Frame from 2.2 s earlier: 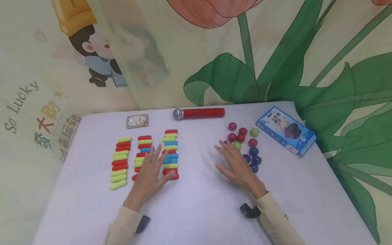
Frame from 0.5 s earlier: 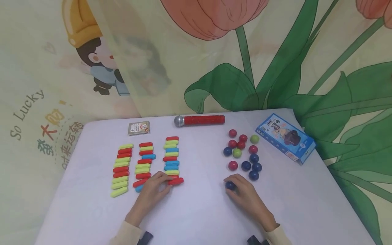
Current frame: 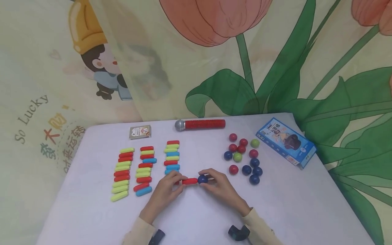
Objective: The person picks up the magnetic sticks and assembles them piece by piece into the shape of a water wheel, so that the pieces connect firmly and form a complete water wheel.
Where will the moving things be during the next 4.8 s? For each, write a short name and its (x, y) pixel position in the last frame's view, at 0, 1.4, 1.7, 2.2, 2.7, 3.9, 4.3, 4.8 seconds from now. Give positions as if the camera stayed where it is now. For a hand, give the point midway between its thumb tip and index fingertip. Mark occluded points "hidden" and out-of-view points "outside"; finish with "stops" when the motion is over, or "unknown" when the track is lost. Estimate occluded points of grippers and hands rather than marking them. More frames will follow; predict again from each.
red magnetic stick: (190, 181) (194, 194) (194, 194) (202, 195) (200, 194) (207, 192) (209, 190) (210, 187)
red magnetic stick: hidden (190, 184) (189, 184) (193, 188) (192, 189) (197, 190) (200, 190) (202, 190)
yellow-green magnetic stick: hidden hidden (173, 177) (177, 179) (192, 181) (192, 183) (193, 184) (193, 188)
light blue magnetic stick: (172, 171) (172, 171) (172, 171) (172, 171) (172, 171) (173, 172) (180, 174) (190, 179)
left hand: (185, 185) (184, 185) (172, 179) (175, 180) (189, 184) (171, 173) (177, 175) (187, 180)

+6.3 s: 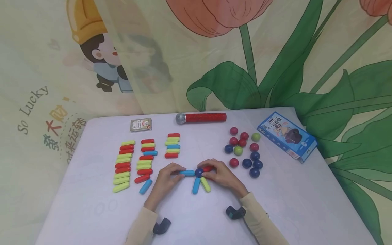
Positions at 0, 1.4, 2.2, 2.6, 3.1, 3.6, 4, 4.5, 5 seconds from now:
dark blue magnetic ball: (199, 173) (199, 173) (199, 172) (198, 172) (198, 172) (198, 170) (193, 172) (192, 169) (192, 169)
red magnetic stick: (207, 169) (208, 167) (200, 161) (195, 161) (194, 161) (196, 159) (192, 160) (194, 164) (197, 158)
red magnetic stick: hidden (211, 176) (206, 166) (203, 161) (202, 161) (204, 163) (200, 164) (202, 165) (203, 165)
yellow-green magnetic stick: (205, 184) (206, 184) (207, 173) (206, 169) (209, 168) (210, 170) (203, 172) (203, 175) (204, 176)
light blue magnetic stick: (196, 186) (197, 186) (206, 182) (205, 177) (209, 177) (208, 180) (199, 180) (198, 183) (197, 183)
light blue magnetic stick: (187, 174) (187, 175) (193, 183) (198, 184) (197, 184) (195, 185) (185, 183) hidden hidden
red magnetic stick: (171, 155) (189, 167) (187, 170) (187, 174) (186, 174) (190, 172) (185, 168) hidden hidden
red magnetic ball: (234, 163) (234, 163) (234, 163) (234, 163) (234, 163) (222, 162) (214, 160) stops
left hand: (184, 173) (186, 167) (184, 170) (185, 175) (192, 169) (198, 171) (195, 164) (201, 164) (202, 164)
right hand: (199, 171) (206, 176) (204, 168) (201, 170) (228, 162) (218, 161) (212, 159) stops

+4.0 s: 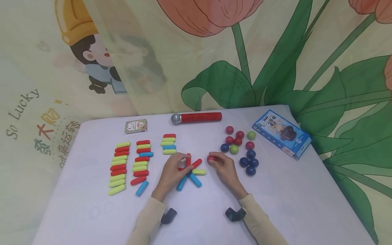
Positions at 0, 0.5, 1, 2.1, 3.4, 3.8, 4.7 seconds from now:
red magnetic stick: (189, 160) (191, 164) (193, 158) (191, 160) (193, 162) (195, 164) (196, 166)
red magnetic stick: (196, 164) (198, 165) (199, 165) (198, 165) (197, 171) (197, 173) (197, 175)
yellow-green magnetic stick: (199, 172) (200, 175) (200, 176) (200, 174) (191, 180) stops
light blue magnetic stick: (195, 180) (195, 183) (194, 184) (196, 182) (181, 186) stops
light blue magnetic stick: (182, 184) hidden hidden (182, 187) hidden hidden (178, 172)
red magnetic stick: (181, 169) hidden hidden (181, 171) hidden hidden (182, 160)
red magnetic ball: (211, 159) (210, 160) (209, 160) (207, 159) (207, 173) (207, 176) (208, 179)
dark blue magnetic ball: (251, 171) (251, 171) (251, 171) (251, 170) (215, 162) (209, 159) (206, 162)
dark blue magnetic ball: (244, 162) (244, 162) (244, 162) (244, 162) (244, 162) (244, 162) (236, 160)
left hand: (192, 164) (197, 164) (198, 164) (191, 168) (193, 164) (195, 163) (185, 169)
right hand: (208, 158) (208, 159) (206, 160) (249, 168) (213, 161) (206, 159) (230, 158)

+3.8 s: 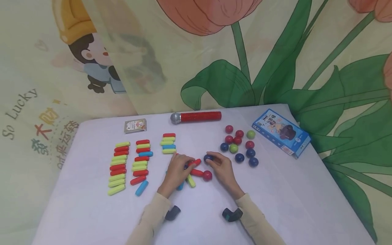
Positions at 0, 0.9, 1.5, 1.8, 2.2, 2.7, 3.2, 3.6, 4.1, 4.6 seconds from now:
red magnetic stick: (195, 163) (196, 165) (197, 167) (198, 175) (197, 179) (198, 180) (198, 180) (197, 180) (191, 184) (185, 185)
red magnetic stick: (197, 173) (197, 175) (197, 176) (192, 183) (190, 185) (190, 186) (189, 186) (189, 186) (181, 185) hidden
yellow-green magnetic stick: (191, 181) (191, 182) (190, 183) (183, 186) (180, 187) hidden hidden hidden (181, 173) hidden
light blue magnetic stick: hidden (177, 171) (180, 171) (180, 175) hidden hidden hidden (178, 161) (191, 161) (196, 164)
red magnetic stick: hidden (182, 160) (184, 159) (191, 161) (193, 163) (198, 165) (197, 166) (197, 166) (200, 173) (198, 178)
red magnetic ball: (207, 176) (208, 179) (207, 182) (198, 194) (194, 198) (192, 199) (192, 199) (191, 198) (176, 195) hidden
dark blue magnetic ball: (208, 159) (206, 161) (208, 164) (209, 179) (207, 184) (207, 187) (207, 187) (206, 187) (194, 196) (181, 196)
dark blue magnetic ball: (239, 158) (236, 160) (220, 162) (211, 159) (207, 159) (205, 160) (204, 160) (204, 161) (210, 175) (206, 187)
dark blue magnetic ball: (224, 147) (224, 147) (224, 147) (224, 147) (224, 147) (224, 147) (222, 149) (216, 153) (214, 154) (211, 156)
left hand: (195, 163) (185, 169) (188, 171) (187, 172) (192, 166) (196, 166) (192, 169) (189, 171) (188, 171) (192, 166)
right hand: (205, 158) (230, 157) (219, 161) (210, 158) (206, 159) (203, 158) (216, 149) (212, 153) (211, 154) (208, 157)

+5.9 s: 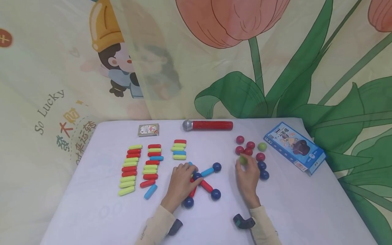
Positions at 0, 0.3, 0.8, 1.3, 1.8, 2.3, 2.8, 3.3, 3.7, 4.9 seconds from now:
red magnetic stick: (192, 193) (192, 194) (188, 188) (184, 183) (181, 178) hidden hidden hidden hidden (191, 173)
red magnetic stick: hidden hidden (186, 168) hidden hidden hidden (191, 168) (199, 171) (198, 176) (199, 172)
yellow-green magnetic stick: hidden hidden (197, 166) (199, 165) (200, 165) (199, 169) (201, 172) (205, 179) stops
light blue magnetic stick: (190, 164) (192, 164) (206, 170) (207, 175) (209, 174) (209, 176) (209, 181) (207, 188) stops
light blue magnetic stick: (207, 172) (207, 172) (209, 183) (208, 188) (210, 187) (209, 187) (207, 191) (202, 196) stops
red magnetic stick: (206, 186) (206, 187) (198, 192) (196, 196) (197, 197) (196, 195) (191, 200) hidden hidden (185, 190)
red magnetic ball: hidden hidden (182, 163) (184, 163) (184, 163) (185, 163) (189, 163) (201, 162) stops
dark blue magnetic ball: (189, 202) (187, 202) (173, 179) (173, 178) (175, 178) (174, 177) (176, 174) (183, 166) (183, 166) (186, 163)
dark blue magnetic ball: (216, 194) (215, 195) (198, 205) (194, 209) (195, 208) (195, 208) (186, 210) hidden hidden (174, 197)
dark blue magnetic ball: (217, 167) (217, 168) (221, 186) (220, 193) (221, 192) (221, 192) (218, 198) (209, 208) stops
green magnetic ball: (243, 160) (236, 164) (227, 165) (221, 167) (219, 168) (219, 170) (220, 179) (220, 191) (220, 190) (228, 193)
red magnetic ball: (239, 150) (239, 150) (239, 150) (239, 150) (239, 150) (239, 150) (239, 150) hidden hidden (216, 171)
left hand: (199, 177) (200, 178) (201, 182) (207, 176) (209, 174) (200, 179) (201, 185) (200, 183) (204, 180) (188, 161)
right hand: (238, 159) (232, 162) (223, 164) (217, 167) (216, 167) (224, 162) (231, 151) (229, 152) (227, 153) (213, 170)

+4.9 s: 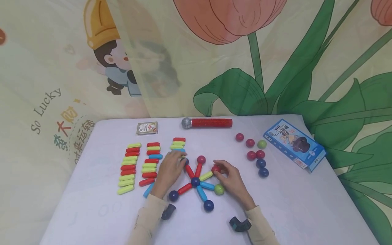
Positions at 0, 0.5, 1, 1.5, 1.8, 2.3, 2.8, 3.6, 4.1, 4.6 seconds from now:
dark blue magnetic ball: (195, 182) (196, 181) (202, 187) (207, 193) (206, 192) (206, 192) (206, 192) (207, 189) (208, 186) (207, 186)
red magnetic stick: (190, 171) (190, 169) (195, 176) (199, 183) (197, 183) (197, 183) (197, 183) (197, 183) (195, 189) (195, 189)
red magnetic stick: (198, 170) (200, 166) (204, 171) (207, 180) (207, 179) (207, 179) (207, 179) (207, 175) (198, 176) (199, 177)
yellow-green magnetic stick: (206, 176) (208, 179) (210, 183) (213, 186) (214, 185) (214, 185) (214, 185) (210, 177) (207, 173) (207, 175)
light blue magnetic stick: (208, 186) (211, 189) (214, 191) (218, 194) (219, 194) (219, 194) hidden hidden (216, 180) (214, 181)
light blue magnetic stick: (202, 193) (202, 197) (209, 200) (216, 204) (214, 203) (214, 203) (214, 203) (213, 203) (216, 190) (219, 190)
red magnetic stick: (184, 189) (185, 188) (192, 193) (197, 201) (196, 200) (196, 200) (196, 200) (196, 199) (205, 199) (205, 199)
red magnetic ball: (201, 160) (203, 160) (205, 163) (208, 168) (207, 167) (209, 166) (209, 166) (207, 165) (192, 167) (190, 164)
dark blue magnetic ball: (185, 162) (185, 161) (189, 166) (190, 174) (189, 173) (189, 174) (187, 175) (186, 177) (183, 191) (183, 192)
dark blue magnetic ball: (173, 196) (173, 194) (181, 201) (187, 211) (185, 209) (185, 209) (185, 209) (186, 207) (202, 213) (202, 214)
dark blue magnetic ball: (208, 206) (208, 205) (217, 209) (226, 215) (223, 215) (223, 215) (223, 215) (223, 214) (227, 203) (232, 194)
red magnetic ball: (216, 169) (216, 170) (220, 172) hidden hidden hidden hidden (223, 173) (207, 162) (209, 162)
yellow-green magnetic stick: hidden (179, 156) (179, 158) (200, 166) (198, 167) (198, 171) (198, 170) (197, 171) (187, 179) (187, 181)
light blue magnetic stick: (179, 150) (179, 150) (179, 150) (179, 150) (179, 150) (179, 150) (179, 152) (196, 166) (187, 166) (201, 162)
left hand: (187, 160) (178, 158) (178, 159) (198, 168) (196, 170) (197, 172) (181, 153) (191, 165) (184, 166) (198, 163)
right hand: (212, 168) (190, 181) (198, 190) (204, 176) (202, 163) (205, 164) (207, 179) (203, 190) (208, 179) (204, 159)

